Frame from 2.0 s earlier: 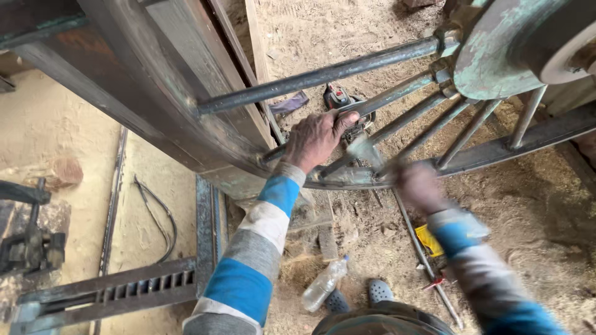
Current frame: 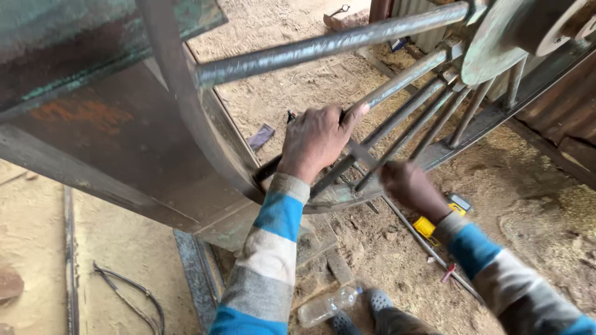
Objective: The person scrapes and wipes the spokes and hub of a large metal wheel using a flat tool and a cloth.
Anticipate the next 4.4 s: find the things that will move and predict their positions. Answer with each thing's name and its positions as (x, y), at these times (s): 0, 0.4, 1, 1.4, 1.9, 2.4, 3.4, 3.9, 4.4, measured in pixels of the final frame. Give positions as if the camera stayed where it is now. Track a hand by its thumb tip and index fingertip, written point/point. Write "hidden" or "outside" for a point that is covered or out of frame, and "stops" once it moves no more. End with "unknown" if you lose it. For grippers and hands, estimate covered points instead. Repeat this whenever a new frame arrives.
long flat metal scraper blade: (391, 175) (363, 188) (367, 203) (371, 204) (402, 180) (440, 168) (376, 198) (386, 201) (428, 185)
large spoked metal wheel: (508, 28) (516, 41) (538, 11) (537, 9) (533, 9) (529, 28) (517, 42) (506, 51) (493, 72)
left hand: (360, 112)/(333, 134) (384, 106)/(352, 132) (382, 124)/(349, 146) (384, 126)/(350, 148) (379, 132)/(350, 148) (383, 130)/(353, 151) (372, 137)/(361, 127) (371, 131)/(351, 147) (371, 136)/(354, 154)
right hand: (392, 173)/(388, 169) (374, 196)/(375, 185) (368, 206)/(372, 205) (372, 202)/(380, 212) (402, 182)/(401, 183) (435, 159)/(430, 164) (386, 193)/(389, 184) (382, 179)/(388, 179) (407, 160)/(413, 159)

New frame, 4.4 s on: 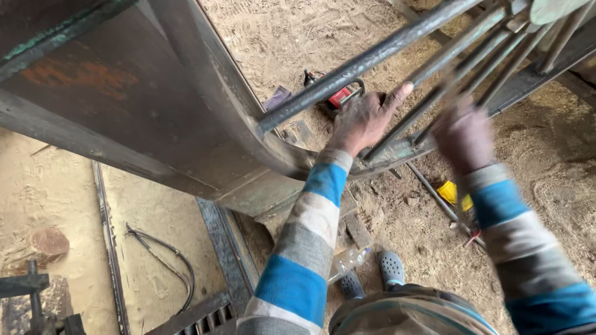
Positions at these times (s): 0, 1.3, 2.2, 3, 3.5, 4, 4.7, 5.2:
long flat metal scraper blade: (458, 149) (507, 128) (478, 135) (423, 179) (434, 180) (388, 171) (390, 142) (408, 146)
large spoked metal wheel: (554, 7) outside outside outside outside outside outside outside
left hand: (399, 95)/(378, 117) (389, 98)/(376, 115) (413, 85)/(384, 115) (424, 84)/(394, 118) (410, 88)/(384, 117) (394, 97)/(372, 125) (395, 108)/(385, 94) (393, 103)/(378, 118)
right hand: (436, 122)/(443, 121) (436, 128)/(434, 124) (449, 123)/(454, 124) (412, 169)/(408, 159) (422, 123)/(420, 129) (393, 135)/(382, 142) (416, 111)/(402, 111) (443, 102)/(429, 101)

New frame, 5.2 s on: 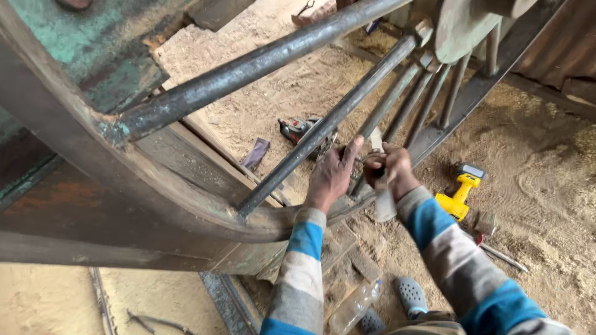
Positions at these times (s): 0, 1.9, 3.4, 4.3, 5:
long flat metal scraper blade: (382, 181) (423, 197) (370, 230) (419, 228) (358, 237)
large spoked metal wheel: (466, 19) (481, 52) (434, 73) (433, 76) (468, 36)
left hand: (354, 151)/(346, 162) (368, 109)/(350, 128) (365, 122)/(357, 134) (371, 124)/(357, 149) (370, 126)/(354, 156)
right hand: (403, 134)/(390, 136) (382, 174)/(379, 176) (353, 190)/(360, 198) (393, 196)/(389, 187) (356, 194)/(352, 199)

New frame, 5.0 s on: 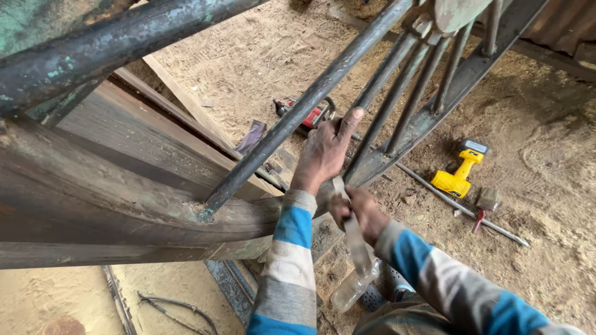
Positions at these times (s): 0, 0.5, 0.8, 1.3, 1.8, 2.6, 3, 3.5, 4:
long flat metal scraper blade: (352, 228) (400, 166) (395, 184) (475, 141) (445, 172) (503, 115) (411, 171) (390, 164) (440, 179)
large spoked metal wheel: (456, 9) (457, 2) outside (457, 0) outside outside stops
left hand: (352, 118)/(341, 148) (349, 123)/(336, 132) (346, 131)/(346, 131) (351, 128)/(342, 138) (354, 121)/(341, 148) (356, 128)/(340, 156) (356, 126)/(342, 155) (349, 127)/(339, 151) (369, 149)/(360, 138)
right hand: (350, 184)/(345, 190) (405, 118)/(387, 128) (389, 131)/(376, 140) (430, 102)/(422, 119) (410, 118)/(405, 136) (443, 84)/(450, 106) (398, 125)/(390, 127) (395, 119)/(384, 113) (427, 142)/(414, 155)

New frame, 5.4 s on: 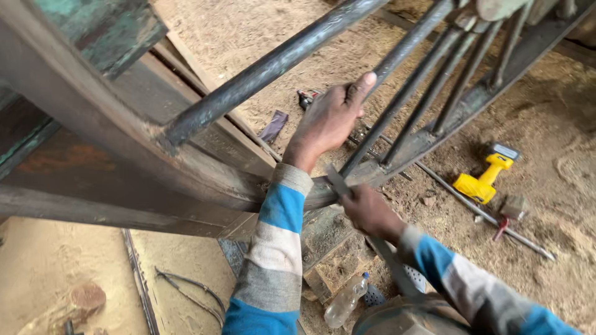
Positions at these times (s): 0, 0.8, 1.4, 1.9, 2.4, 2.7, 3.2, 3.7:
long flat metal scraper blade: (374, 237) (394, 149) (416, 157) (443, 119) (431, 140) (378, 224) (476, 88) (469, 72)
large spoked metal wheel: (498, 6) (481, 8) outside outside outside outside outside outside
left hand: (362, 84)/(352, 119) (365, 98)/(349, 131) (361, 104)/(349, 136) (349, 88)/(340, 75) (330, 70)/(310, 98) (323, 83)/(310, 106) (337, 103)/(330, 122) (351, 102)/(342, 122)
right hand: (352, 192)/(341, 198) (414, 108)/(390, 114) (427, 98)/(415, 100) (436, 105)/(426, 113) (403, 129)/(397, 122) (355, 192)/(350, 190) (473, 84)/(468, 106) (475, 74)/(480, 95)

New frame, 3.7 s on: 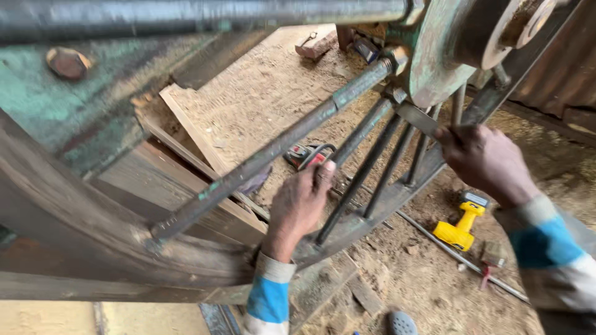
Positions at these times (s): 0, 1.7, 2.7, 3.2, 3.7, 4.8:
long flat metal scraper blade: (438, 132) hidden (485, 206) (485, 190) (471, 197) (486, 177)
large spoked metal wheel: (456, 37) (403, 50) (435, 49) (431, 43) (432, 35) (439, 30)
left hand: (331, 169)/(325, 183) (329, 126)/(324, 118) (361, 133)/(355, 134) (359, 134)/(352, 134) (357, 131)/(348, 127) (360, 126)/(347, 99)
right hand: (443, 135)/(451, 151) (498, 205)/(497, 197) (431, 161)/(435, 181) (419, 143)/(425, 163) (400, 141)/(407, 151) (401, 140)/(390, 106)

